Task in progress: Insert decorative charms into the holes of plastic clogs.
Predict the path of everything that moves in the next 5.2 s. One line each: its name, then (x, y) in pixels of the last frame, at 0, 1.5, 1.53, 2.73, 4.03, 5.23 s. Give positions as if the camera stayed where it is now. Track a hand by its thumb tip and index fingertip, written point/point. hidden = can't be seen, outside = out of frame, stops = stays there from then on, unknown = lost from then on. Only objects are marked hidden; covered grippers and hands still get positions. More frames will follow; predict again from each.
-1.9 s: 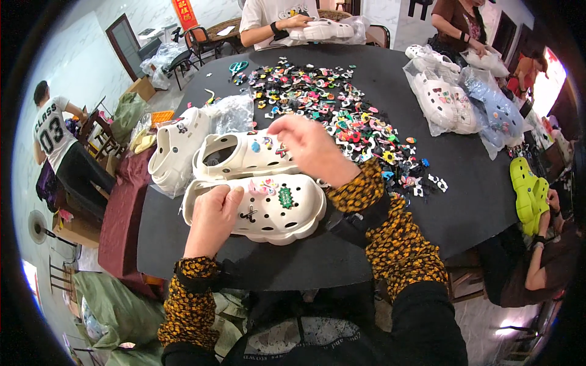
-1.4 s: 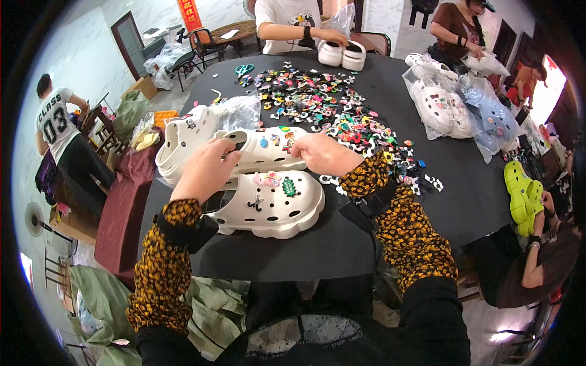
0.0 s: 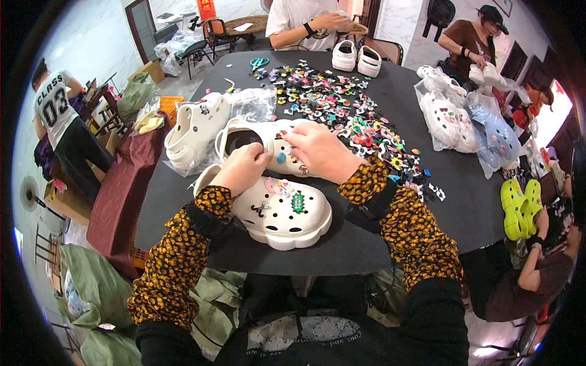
left hand: (268, 155)/(260, 159) (267, 159)/(263, 160) (267, 158)/(264, 160) (266, 160)/(265, 162) (271, 162)/(264, 166) (281, 144)/(278, 156)
right hand: (296, 149)/(289, 139) (298, 140)/(293, 131) (297, 140)/(293, 132) (297, 141)/(298, 136) (278, 138)/(290, 137) (286, 122)/(297, 124)

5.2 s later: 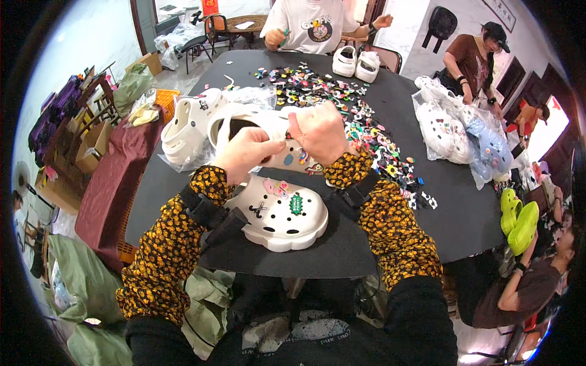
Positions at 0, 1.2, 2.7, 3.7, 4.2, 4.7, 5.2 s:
white clog with blue and orange charms: (275, 134) (271, 135) (288, 147) (291, 140) (287, 147) (284, 151) (281, 150)
left hand: (284, 143)/(279, 155) (283, 141)/(289, 145) (263, 142)/(271, 149) (273, 140)/(280, 144) (275, 143)/(281, 149) (270, 141)/(275, 148) (266, 144)/(273, 147)
right hand: (290, 122)/(301, 125) (292, 122)/(300, 123) (264, 125)/(273, 122) (367, 119)/(372, 130) (314, 145)/(318, 137) (295, 134)/(306, 133) (295, 137)/(305, 137)

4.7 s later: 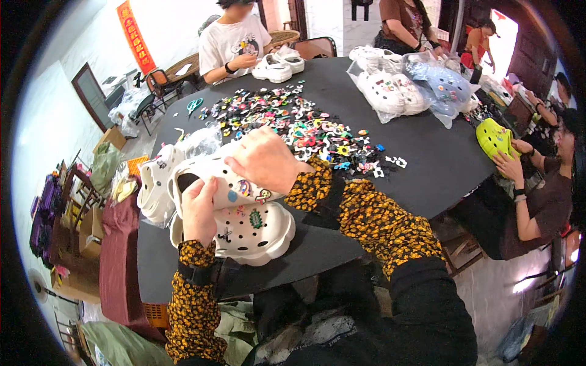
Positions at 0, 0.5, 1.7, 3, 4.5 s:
round multicolored cartoon charm: (263, 195) (263, 195) (263, 195) (249, 192) (251, 169)
left hand: (213, 177)/(221, 181) (212, 181)/(220, 180) (208, 175)/(217, 177) (216, 166)/(218, 176) (223, 171)/(220, 180)
right hand: (229, 162)/(239, 157) (230, 165)/(240, 161) (303, 122)/(312, 125) (260, 181)/(247, 172) (255, 165)/(253, 156)

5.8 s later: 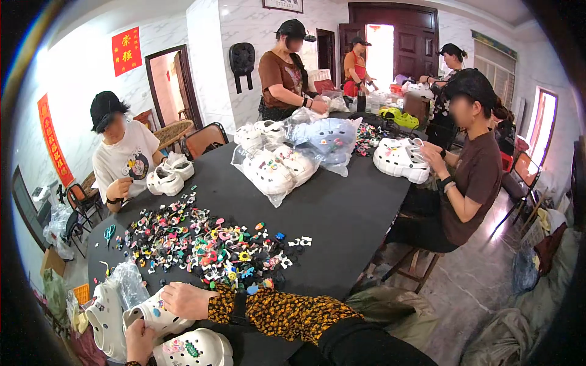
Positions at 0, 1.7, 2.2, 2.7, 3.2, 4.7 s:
right hand: (173, 309)/(173, 305) (171, 314)/(171, 306) (171, 310)/(177, 307) (168, 316)/(175, 310) (168, 316)/(175, 311) (206, 280)/(205, 274)

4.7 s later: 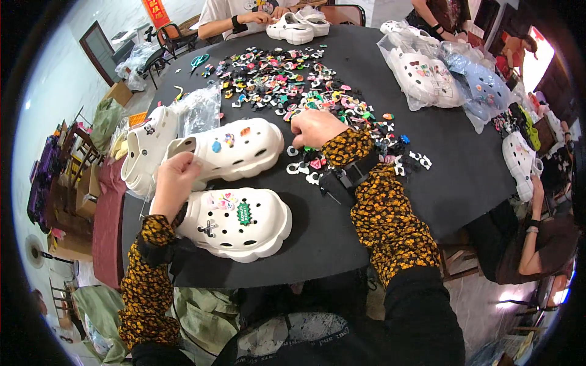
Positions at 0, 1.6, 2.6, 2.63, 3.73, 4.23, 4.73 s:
red and blue charm: hidden hidden hidden hidden (295, 91) (253, 134) (264, 126)
left hand: (197, 165)/(198, 166) (203, 169)/(202, 168) (207, 172)/(205, 170) (207, 172)/(205, 170) (204, 169)/(202, 164) (211, 168)/(206, 174) (211, 171)/(203, 179)
right hand: (298, 139)/(300, 133) (311, 122)/(308, 123) (309, 133)/(307, 132) (308, 134)/(305, 133) (298, 93)/(297, 90) (264, 127)/(259, 124) (269, 124)/(266, 120)

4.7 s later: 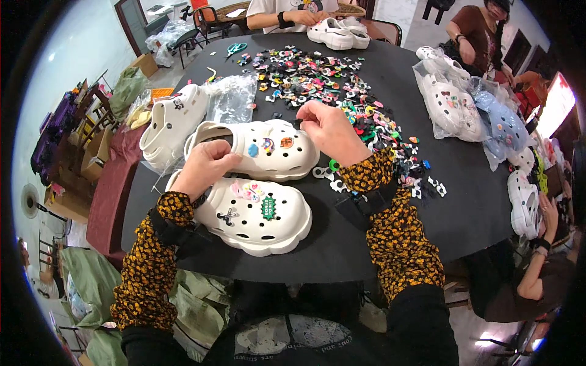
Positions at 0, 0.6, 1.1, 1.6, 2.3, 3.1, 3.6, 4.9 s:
white clog with blue and orange charms: (255, 150) (256, 146) (251, 123) stops
white clog with green and pink charms: (245, 212) (245, 212) (240, 210) (251, 191) (251, 179) stops
red and blue charm: (299, 124) (291, 124) (296, 111) (295, 107) (277, 155) (278, 172) (280, 174) (271, 173)
left hand: (237, 157)/(227, 164) (214, 149)/(214, 137) (217, 218)/(202, 200) (238, 196)/(221, 189) (243, 179)/(229, 175) (248, 183)/(233, 179) (237, 191)/(236, 181) (238, 189)/(234, 183)
right hand: (304, 123)/(301, 118) (299, 123)/(296, 118) (303, 115)/(300, 108) (302, 108)/(298, 101) (288, 157)/(285, 150) (290, 178)/(284, 172) (294, 179)/(285, 172) (287, 194)/(275, 176)

